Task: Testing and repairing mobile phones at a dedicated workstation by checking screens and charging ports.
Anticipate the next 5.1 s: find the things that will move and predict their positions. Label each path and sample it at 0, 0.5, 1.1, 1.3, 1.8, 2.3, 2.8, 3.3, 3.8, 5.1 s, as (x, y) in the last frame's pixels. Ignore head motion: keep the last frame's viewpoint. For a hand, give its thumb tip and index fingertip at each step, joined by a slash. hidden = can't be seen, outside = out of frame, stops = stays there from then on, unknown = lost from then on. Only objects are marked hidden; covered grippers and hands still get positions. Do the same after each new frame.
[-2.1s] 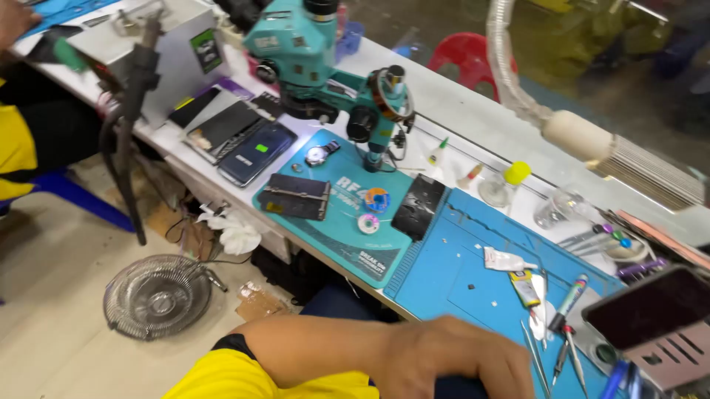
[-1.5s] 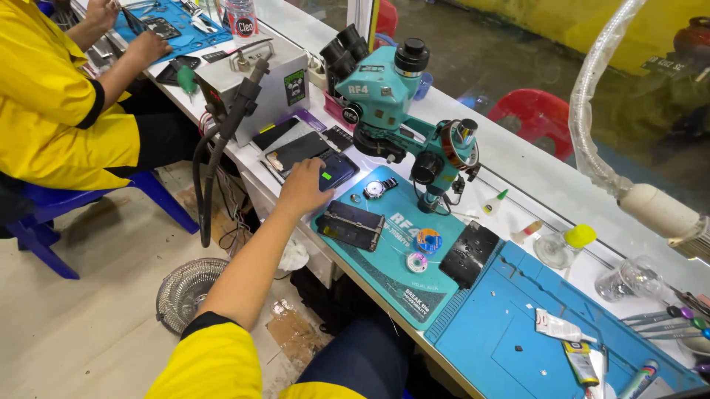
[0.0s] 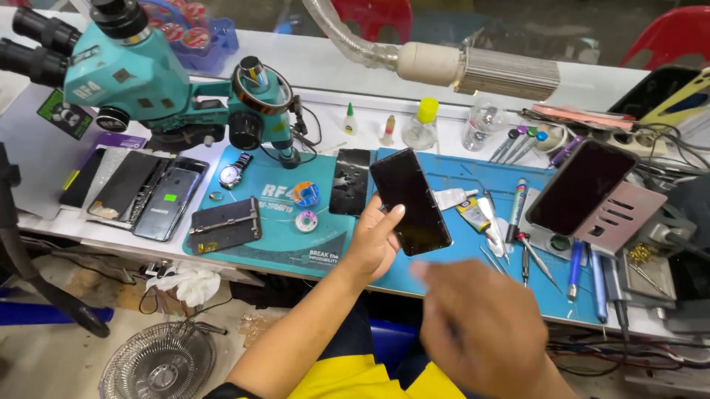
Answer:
dark smartphone with green sticker and white label: (410, 202) (401, 196) (407, 202) (426, 194) (421, 197) (428, 199) (423, 205) (431, 219) (394, 188) (452, 218)
left hand: (403, 208)/(405, 184) (366, 188)/(407, 164) (370, 200)/(404, 173) (425, 215)/(411, 189) (446, 228)/(412, 192) (455, 225)/(423, 198) (435, 220)/(408, 196) (429, 230)/(422, 218) (391, 198)/(370, 176) (448, 228)/(430, 211)
right hand: (448, 261)/(436, 242) (424, 252)/(427, 243) (440, 251)/(449, 238) (454, 243)/(461, 229) (443, 246)/(445, 232) (445, 244)/(447, 230) (447, 233)/(455, 219) (451, 222)/(447, 227) (513, 247)/(513, 248) (479, 244)/(478, 229)

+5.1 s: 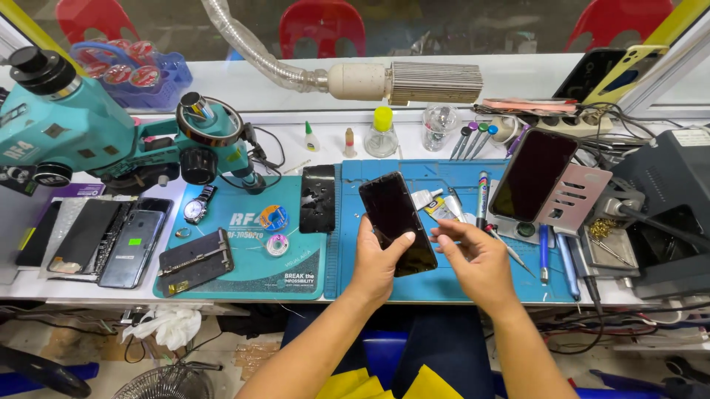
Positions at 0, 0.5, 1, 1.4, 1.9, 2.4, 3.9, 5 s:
dark smartphone with green sticker and white label: (397, 224) (396, 220) (403, 228) (394, 224) (394, 219) (391, 238) (402, 234) (411, 241)
left hand: (411, 229)/(392, 215) (417, 226)/(392, 215) (421, 235)/(398, 220) (397, 226)/(398, 211) (392, 218)/(393, 200) (408, 220)/(393, 224) (401, 222)/(393, 219) (412, 224)/(413, 208)
right hand: (444, 240)/(440, 225) (421, 238)/(420, 222) (433, 226)/(434, 232) (523, 252)/(526, 257) (529, 265)/(538, 268) (413, 236)/(407, 212) (436, 216)/(434, 207) (530, 287)/(537, 288)

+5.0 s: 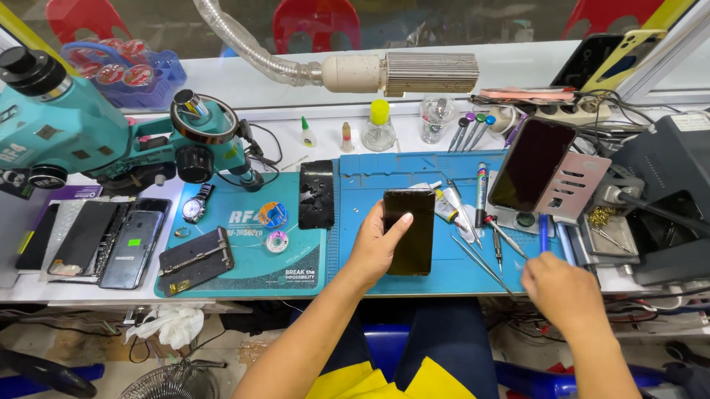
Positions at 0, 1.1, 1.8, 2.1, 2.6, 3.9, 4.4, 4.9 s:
dark smartphone with green sticker and white label: (408, 233) (405, 228) (408, 211) (411, 214) (409, 215) (393, 237) (400, 238) (407, 234)
left hand: (409, 215)/(410, 200) (404, 207)/(406, 208) (404, 213)/(406, 204) (412, 212)/(413, 204) (414, 217)/(415, 203) (396, 204)/(392, 206) (416, 230)/(395, 222) (422, 242)/(401, 229)
right hand: (529, 276)/(535, 276) (427, 204)/(425, 195) (451, 194)/(447, 194) (439, 201)/(441, 192) (434, 201)/(429, 200) (529, 259)/(530, 254) (434, 229)/(423, 215) (435, 237)/(429, 227)

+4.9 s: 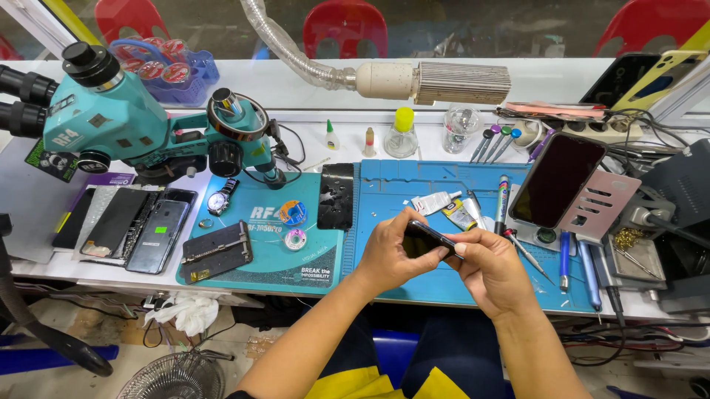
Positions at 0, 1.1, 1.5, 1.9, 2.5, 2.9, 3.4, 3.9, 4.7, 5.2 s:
dark smartphone with green sticker and white label: (427, 241) (411, 241) (418, 239) (413, 242) (410, 239) (403, 246) (421, 239) (443, 246) (432, 245) (429, 243)
left hand: (443, 250)/(422, 236) (426, 213)/(412, 207) (424, 214)/(410, 202) (421, 219)/(407, 212) (423, 218)/(405, 206) (416, 224)/(406, 203) (427, 215)/(418, 186) (450, 233)/(445, 197) (445, 234)/(439, 200) (437, 232)/(434, 197)
right hand: (455, 246)/(450, 236) (489, 214)/(481, 237) (438, 227)/(436, 208) (436, 225)/(434, 212) (441, 216)/(438, 222) (530, 218)/(526, 223) (572, 314)/(546, 297) (485, 236)/(481, 211) (449, 215)/(449, 204) (448, 219)/(447, 211)

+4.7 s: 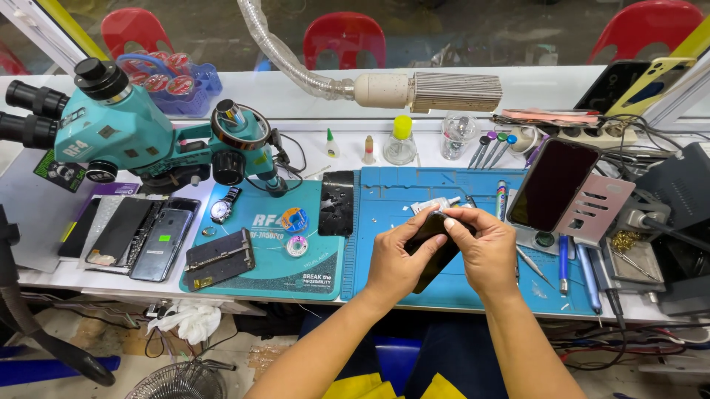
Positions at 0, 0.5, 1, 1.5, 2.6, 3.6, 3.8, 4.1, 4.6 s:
dark smartphone with green sticker and white label: (430, 248) (427, 246) (427, 251) (427, 243) (386, 246) (406, 231) (404, 230) (403, 229) (434, 229)
left hand: (443, 237)/(436, 204) (436, 236)/(431, 201) (433, 246)/(428, 210) (430, 242)/(425, 208) (369, 220)/(401, 219) (423, 227)/(400, 202) (421, 226)/(395, 204) (419, 224)/(394, 202) (403, 239)/(407, 207)
right hand: (447, 219)/(447, 208) (446, 222)/(445, 214) (449, 217)/(448, 218) (441, 224)/(443, 226) (548, 305)/(545, 307) (432, 236)/(434, 220) (428, 236)/(430, 221) (421, 240)/(428, 222) (468, 218)/(461, 215)

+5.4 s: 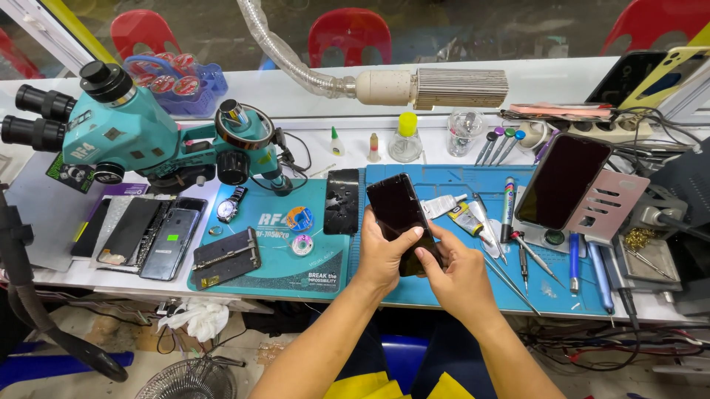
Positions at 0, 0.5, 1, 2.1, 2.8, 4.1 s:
dark smartphone with green sticker and white label: (404, 224) (405, 223) (403, 223) (405, 240) (408, 230) (419, 253)
left hand: (426, 227)/(397, 207) (425, 227)/(399, 208) (427, 226)/(400, 206) (414, 228)/(401, 211) (414, 214)/(403, 202) (433, 240)/(418, 224)
right hand: (419, 249)/(422, 224) (420, 247)/(421, 223) (421, 247)/(423, 225) (519, 209)/(515, 213) (568, 319)/(556, 306) (578, 247)/(576, 250)

